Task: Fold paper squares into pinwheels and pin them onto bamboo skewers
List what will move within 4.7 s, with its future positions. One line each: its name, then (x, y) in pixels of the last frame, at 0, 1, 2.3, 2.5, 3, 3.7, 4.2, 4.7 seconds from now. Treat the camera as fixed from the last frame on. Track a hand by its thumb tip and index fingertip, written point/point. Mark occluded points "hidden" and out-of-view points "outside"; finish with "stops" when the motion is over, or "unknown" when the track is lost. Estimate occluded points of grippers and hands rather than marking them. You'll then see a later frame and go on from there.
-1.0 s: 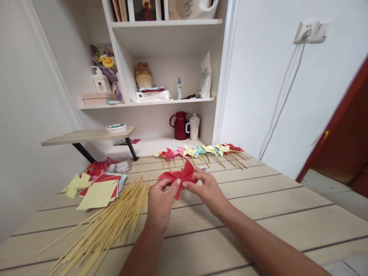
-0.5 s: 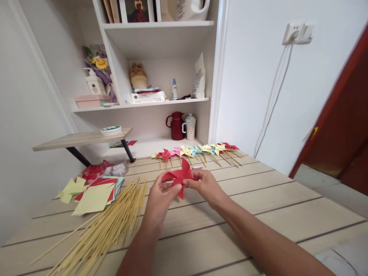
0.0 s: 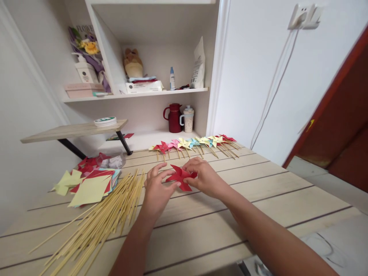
red paper pinwheel: (181, 177) (174, 174) (166, 169) stops
left hand: (177, 182)/(176, 174) (175, 177)/(175, 177) (166, 171)/(163, 174) (166, 171)/(163, 175) (166, 171)/(163, 172) stops
right hand: (186, 180)/(184, 180) (187, 164)/(185, 162) (195, 165)/(198, 167) (197, 166)/(197, 168) (198, 162)/(199, 167) (195, 184)/(193, 187) (198, 179)/(195, 182) (197, 183)/(194, 183)

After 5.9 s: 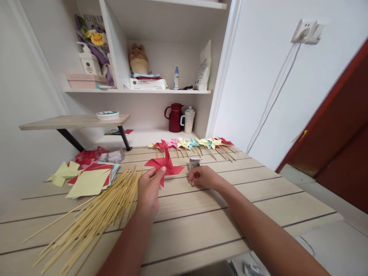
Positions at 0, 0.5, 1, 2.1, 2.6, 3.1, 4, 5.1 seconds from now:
red paper pinwheel: (165, 166) (165, 166) (165, 166) (164, 167) (162, 167) (163, 167) (165, 166) (175, 166)
small metal pin: hidden hidden hidden hidden hidden (186, 182) (186, 168) hidden
left hand: (166, 168)/(162, 167) (167, 167)/(163, 166) (166, 168)/(163, 167) (165, 168)/(160, 167) (163, 168)/(159, 167) (164, 168)/(160, 168) (166, 168)/(164, 170) (175, 172)/(176, 173)
right hand: (194, 185)/(191, 183) (192, 184)/(189, 182) (192, 185)/(188, 185) (185, 188)/(186, 185) (189, 186)/(187, 185) (189, 186)/(188, 186) (186, 167)/(188, 169) (179, 173)/(182, 177)

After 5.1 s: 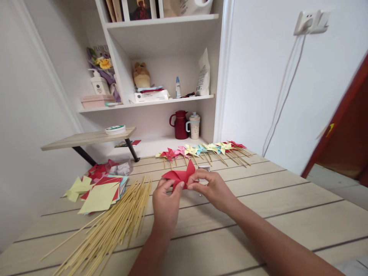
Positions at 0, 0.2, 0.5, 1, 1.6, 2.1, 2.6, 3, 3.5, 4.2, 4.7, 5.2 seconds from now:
right hand: (187, 185)/(190, 189) (188, 185)/(190, 189) (188, 185)/(190, 189) (188, 183)/(191, 188) (189, 183)/(192, 189) (189, 183)/(192, 190) (188, 182)/(192, 189) (186, 183)/(189, 188) (185, 182)/(188, 185) (185, 180)/(193, 157) (185, 182)/(182, 181) (186, 182)/(183, 180)

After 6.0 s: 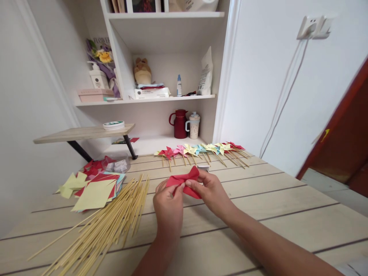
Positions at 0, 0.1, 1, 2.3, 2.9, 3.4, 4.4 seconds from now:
red paper pinwheel: (185, 181) (185, 180) (185, 182) (187, 177) (187, 174) (190, 184) (205, 168)
left hand: (182, 184)/(185, 185) (182, 183)/(184, 185) (182, 183)/(181, 182) (181, 177)/(185, 179) (181, 178)/(182, 179) (183, 184)/(187, 184) (163, 178)/(169, 174)
right hand: (186, 181)/(184, 181) (187, 180)/(184, 180) (187, 181)/(187, 183) (187, 177)/(185, 174) (189, 175)/(186, 172) (199, 179)/(196, 182) (207, 169)/(207, 169)

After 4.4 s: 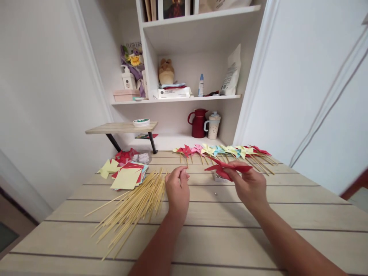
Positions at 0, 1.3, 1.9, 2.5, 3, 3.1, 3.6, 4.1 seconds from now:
red paper pinwheel: (225, 168) (226, 165) (226, 165) (226, 165) (225, 165) (225, 164) (228, 162) (217, 162)
short bamboo skewer: hidden hidden (184, 199) (184, 199) (184, 199) (187, 196) (201, 189) (199, 179)
bamboo skewer: hidden (175, 193) (175, 195) (176, 180) hidden hidden hidden hidden
left hand: (184, 172)/(189, 169) (194, 188)/(202, 185) (172, 184)/(178, 183) (169, 192)/(173, 192) (185, 195)/(176, 197) (185, 197)/(180, 197) (189, 189)/(194, 194) (190, 180)/(192, 184)
right hand: (227, 169)/(227, 169) (225, 167)/(224, 165) (225, 166)/(223, 166) (225, 167)/(224, 165) (225, 167)/(223, 165) (225, 167)/(223, 165) (229, 163)/(226, 161) (218, 164)/(217, 167)

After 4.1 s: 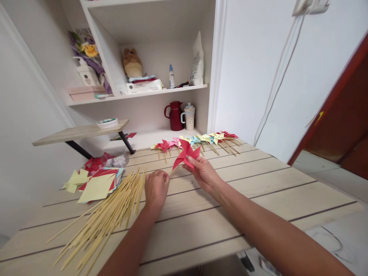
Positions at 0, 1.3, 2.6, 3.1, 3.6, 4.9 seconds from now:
red paper pinwheel: (186, 154) (184, 178) (181, 182) (181, 182) (180, 180) (177, 185)
short bamboo skewer: (170, 175) (161, 170) (165, 171) (164, 171) (167, 173) (171, 173)
left hand: (166, 176)/(169, 179) (166, 169)/(167, 177) (169, 175)/(172, 172) (167, 176)/(169, 171) (169, 177)/(173, 174) (171, 177)/(175, 176)
right hand: (187, 157)/(187, 159) (190, 172)/(184, 176) (185, 177)/(182, 179) (186, 176)/(182, 178) (186, 175)/(183, 177) (183, 177)/(181, 180)

